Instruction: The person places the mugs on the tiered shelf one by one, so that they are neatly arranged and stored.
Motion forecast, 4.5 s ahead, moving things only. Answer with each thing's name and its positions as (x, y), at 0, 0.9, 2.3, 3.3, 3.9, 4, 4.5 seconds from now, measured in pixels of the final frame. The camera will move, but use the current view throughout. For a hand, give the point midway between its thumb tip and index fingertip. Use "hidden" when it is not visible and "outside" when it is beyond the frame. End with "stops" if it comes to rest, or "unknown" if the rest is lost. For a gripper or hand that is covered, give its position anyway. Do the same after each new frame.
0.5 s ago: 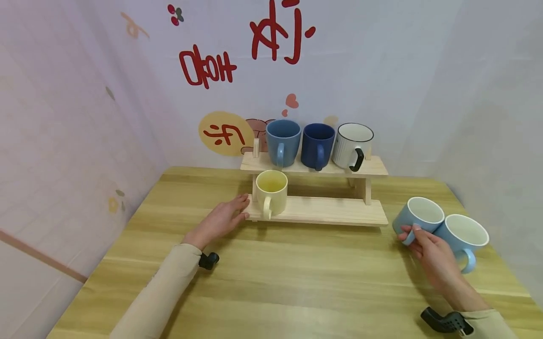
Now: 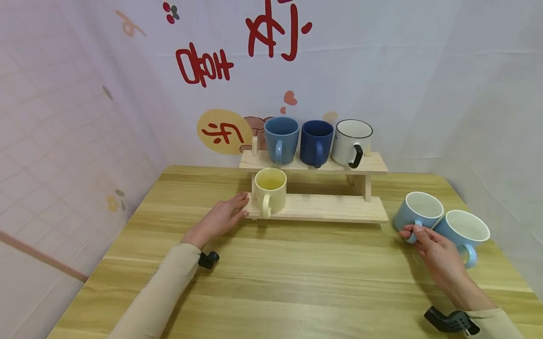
small light blue mug: (418, 214) (403, 200) (323, 196) (305, 192) stops
right hand: (413, 228) (402, 224) (324, 215) (302, 210) (328, 208) (343, 208) (405, 218)

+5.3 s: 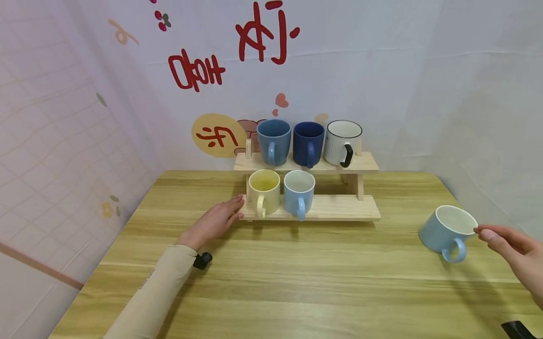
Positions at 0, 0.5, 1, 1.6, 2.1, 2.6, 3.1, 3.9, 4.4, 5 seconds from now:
large light blue mug: (448, 231) (448, 231) (447, 231) (445, 232) (452, 217) (432, 199) (402, 193) (364, 194) (344, 195) (330, 193)
right hand: (483, 232) (477, 249) (459, 253) (460, 250) (472, 238) (452, 225) (421, 220) (377, 216) (353, 215) (336, 209)

